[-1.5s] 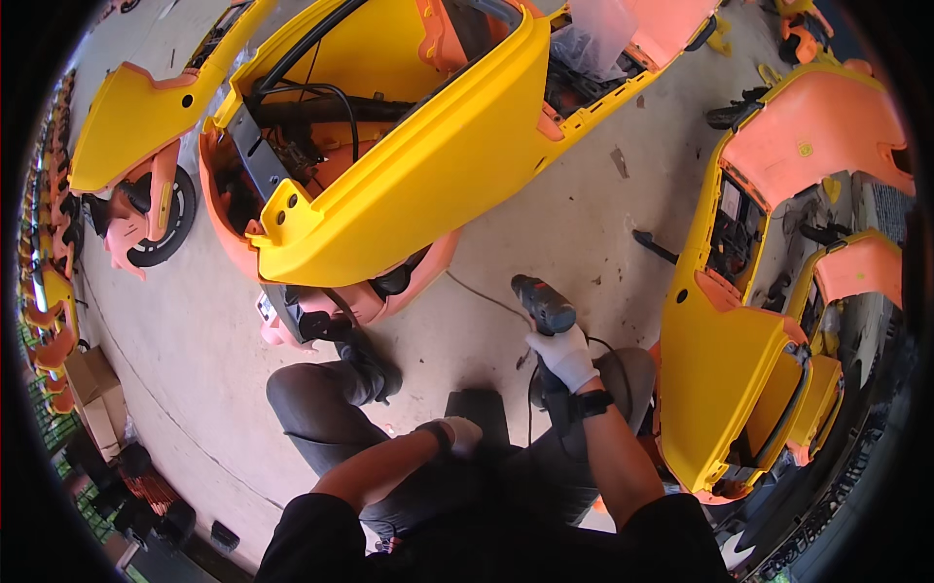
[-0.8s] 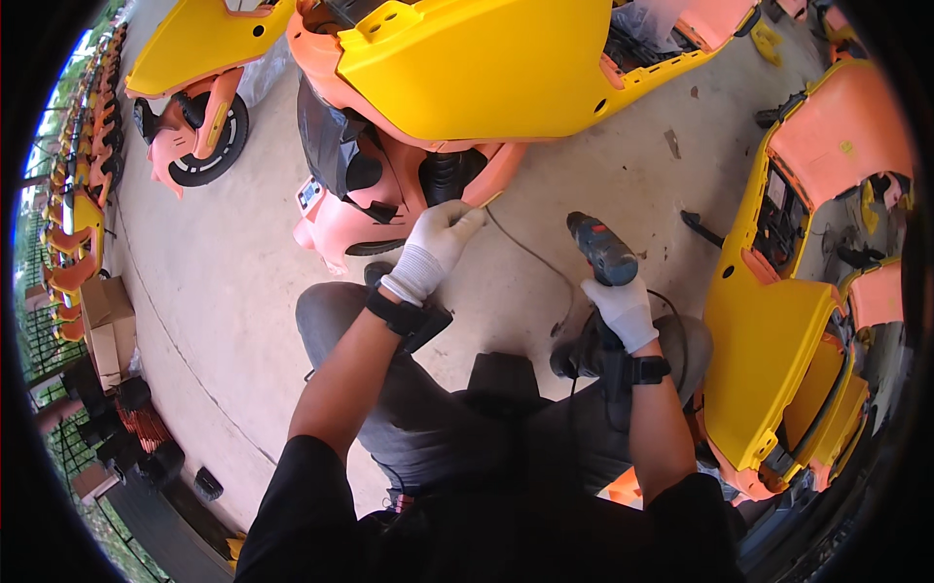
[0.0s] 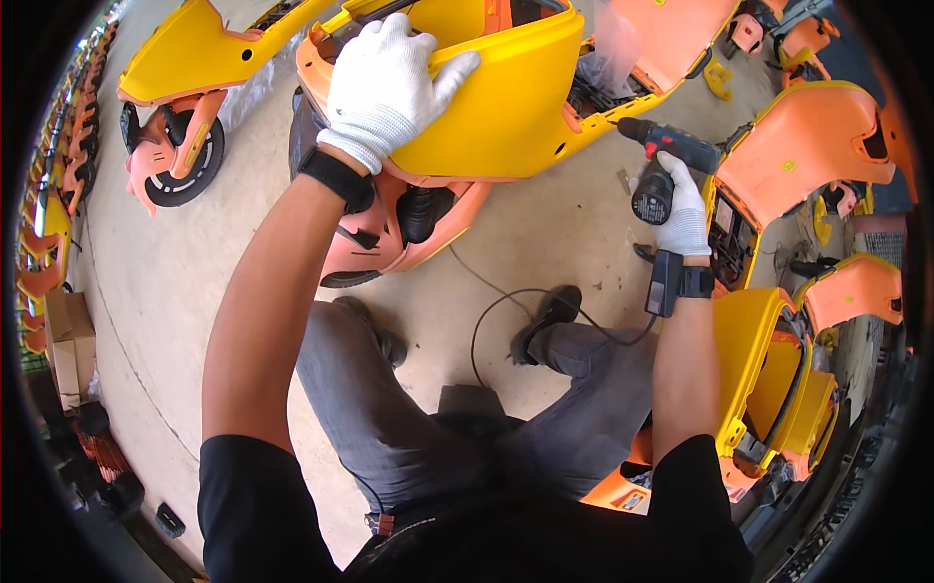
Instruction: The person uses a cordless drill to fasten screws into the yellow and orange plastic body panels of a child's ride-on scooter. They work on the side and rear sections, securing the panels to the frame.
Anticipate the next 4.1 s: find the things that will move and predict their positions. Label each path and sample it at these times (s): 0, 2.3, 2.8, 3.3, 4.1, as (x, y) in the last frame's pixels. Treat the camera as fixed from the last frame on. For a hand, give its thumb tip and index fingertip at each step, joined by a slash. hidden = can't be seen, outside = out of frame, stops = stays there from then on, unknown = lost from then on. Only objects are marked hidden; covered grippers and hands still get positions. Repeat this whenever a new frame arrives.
blue cordless drill: (671, 150) (582, 118) stops
right hand: (663, 156)/(654, 155) (550, 156)/(526, 156) (553, 152)/(527, 153) (557, 153)/(528, 166) (551, 144)/(529, 157)

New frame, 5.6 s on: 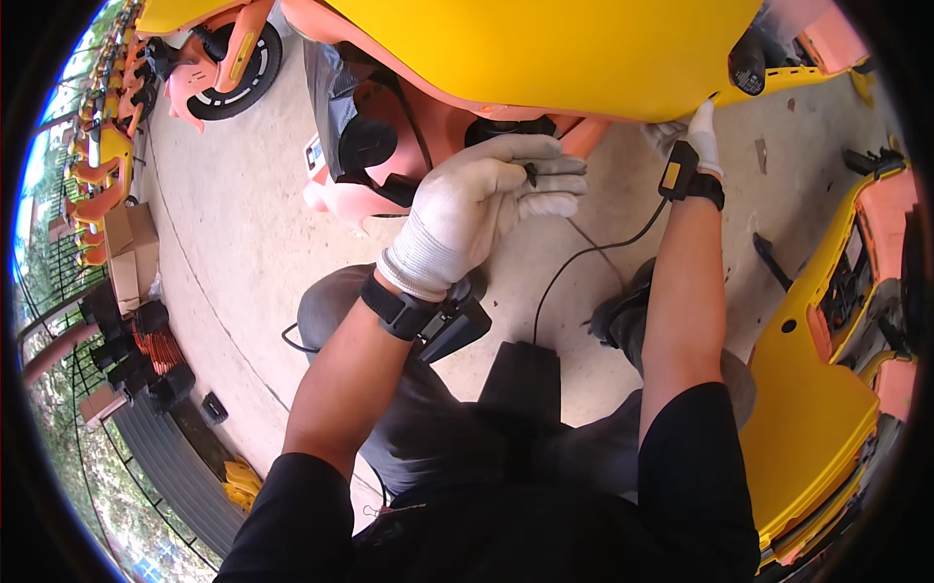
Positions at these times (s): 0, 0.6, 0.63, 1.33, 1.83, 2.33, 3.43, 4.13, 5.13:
small black screw: (530, 173) hidden hidden hidden hidden hidden hidden (482, 121) (485, 115)
left hand: (513, 150)/(557, 143) (536, 146)/(550, 178) (535, 147)/(549, 179) (535, 168)/(550, 164) (529, 160)/(533, 163) (503, 147)/(512, 145) (484, 140)/(494, 132) (468, 133)/(477, 121) (473, 126)/(479, 115)

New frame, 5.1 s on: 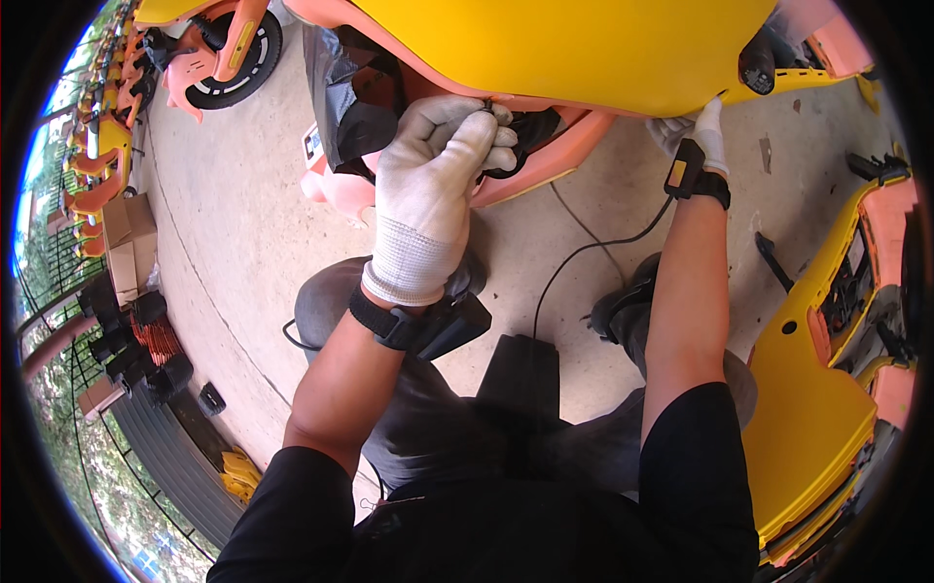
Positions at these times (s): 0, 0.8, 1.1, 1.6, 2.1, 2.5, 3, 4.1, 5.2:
blue cordless drill: (757, 63) (757, 63) (757, 63) (757, 63) (757, 63) (757, 63) (774, 63) (754, 314) (562, 287)
left hand: (477, 116)/(483, 105) (482, 110)/(485, 106) (486, 107)/(506, 109) (485, 107)/(521, 106) (477, 108)/(517, 106) (489, 105)/(527, 103) (495, 108)/(532, 106) (498, 99)/(524, 94) (457, 89)/(505, 79)
right hand: (712, 92)/(670, 98) (715, 95)/(669, 93) (714, 95)/(669, 93) (717, 95)/(670, 93) (732, 116)/(712, 131) (765, 47)/(777, 76) (777, 33)/(768, 42) (669, 326)/(691, 285) (556, 297)/(576, 253)

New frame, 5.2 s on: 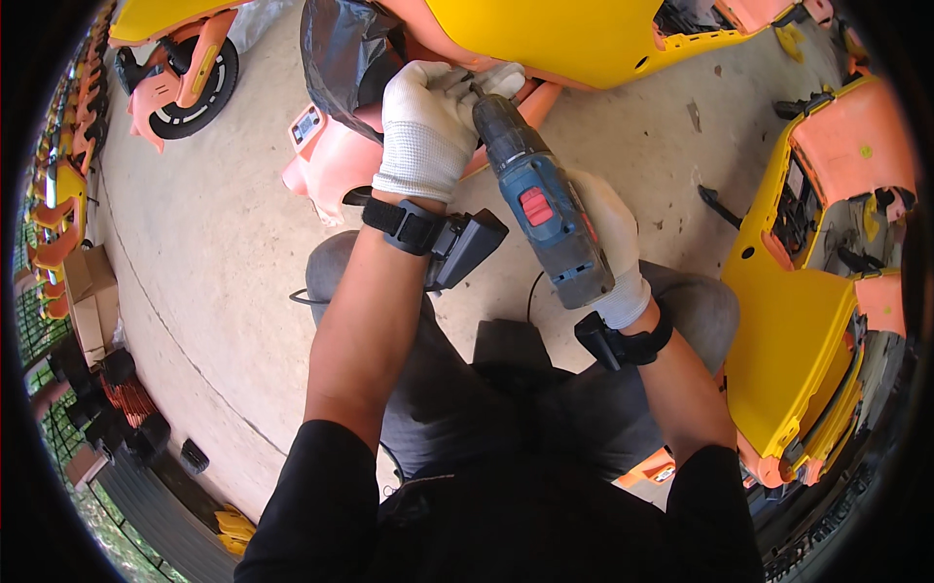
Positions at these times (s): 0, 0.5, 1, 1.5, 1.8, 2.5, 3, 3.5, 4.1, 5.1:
blue cordless drill: (546, 211) (573, 191) (605, 150) (613, 150) (609, 149) (596, 165) (596, 163) (599, 172) (596, 187) (543, 195)
small black screw: (470, 82) (472, 77) (473, 76) (478, 79) (472, 80) (472, 78) (466, 75) (472, 76) (485, 68) (479, 64)
left hand: (443, 64)/(477, 58) (453, 78)/(471, 68) (464, 77)/(484, 73) (474, 86)/(488, 84) (459, 76)/(484, 70) (466, 76)/(492, 70) (437, 58)/(470, 54) (434, 56)/(476, 55) (433, 54)/(474, 58) (436, 51)/(485, 55)
right hand: (543, 219)/(552, 179) (556, 212)/(555, 189) (562, 191)/(559, 153) (569, 195)/(562, 164) (568, 196)/(560, 164) (562, 208)/(559, 179) (556, 204)/(551, 173) (556, 210)/(552, 179) (560, 219)/(560, 199) (555, 197)/(546, 170)

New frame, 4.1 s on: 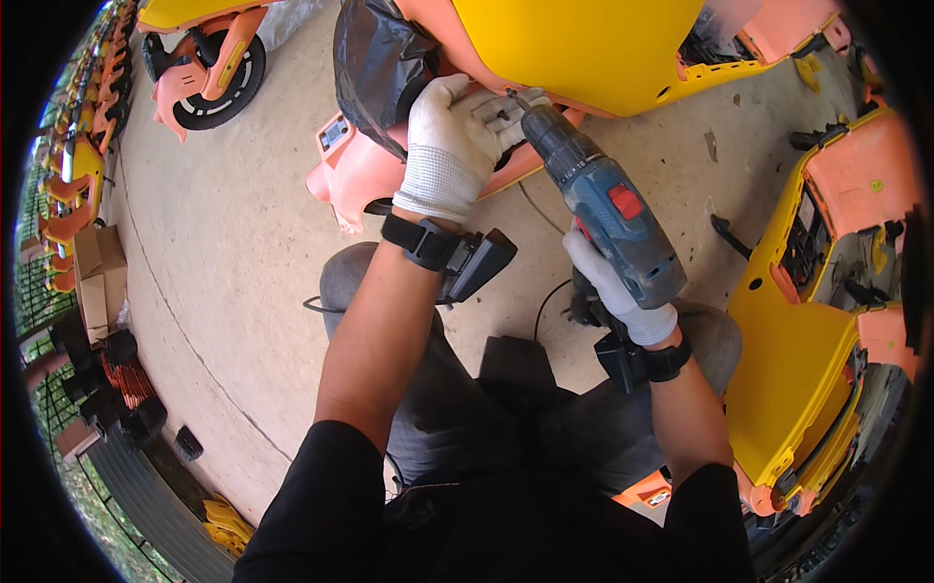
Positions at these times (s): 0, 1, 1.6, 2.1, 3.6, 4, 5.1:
blue cordless drill: (610, 216) (558, 222) (551, 224) (551, 223) (538, 223) (557, 225) (666, 236)
left hand: (461, 76)/(500, 81) (464, 72)/(510, 79) (464, 72)/(506, 74) (468, 74)/(506, 74) (471, 75)/(513, 80) (471, 77)/(514, 86) (524, 133)/(527, 146)
right hand: (574, 246)/(575, 226) (570, 224)/(563, 197) (566, 222)/(553, 203) (572, 219)/(547, 205) (572, 215)/(572, 183) (595, 226)/(592, 176) (636, 273)/(621, 248)

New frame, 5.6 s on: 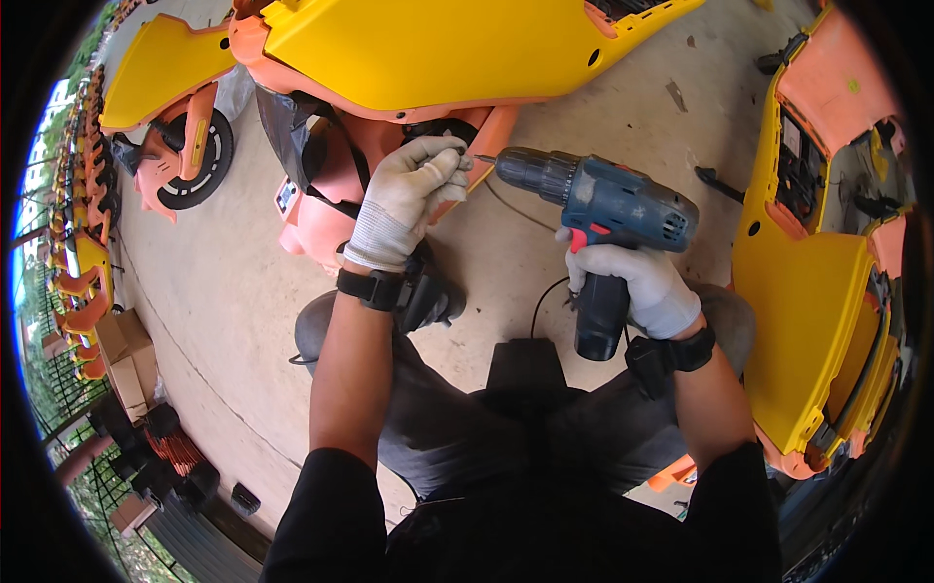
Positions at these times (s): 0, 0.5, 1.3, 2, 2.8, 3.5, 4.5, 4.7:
blue cordless drill: (613, 206) (612, 203) (613, 207) (608, 212) (582, 197) (572, 204) (565, 199) (565, 197)
small black screw: (463, 150) (466, 156) (465, 165) (467, 178) (473, 188) (478, 193) (469, 174) (468, 174)
left hand: (449, 150)/(461, 145) (454, 147)/(471, 161) (455, 148)/(461, 181) (460, 157)/(464, 184) (469, 174)/(464, 197) (469, 184)/(462, 200) (443, 141)/(467, 169) (441, 139)/(465, 166)
right hand: (586, 257)/(569, 235) (586, 258)/(567, 235) (587, 263)/(569, 238) (585, 266)/(573, 233) (564, 226)/(585, 249) (555, 234)/(587, 247) stops

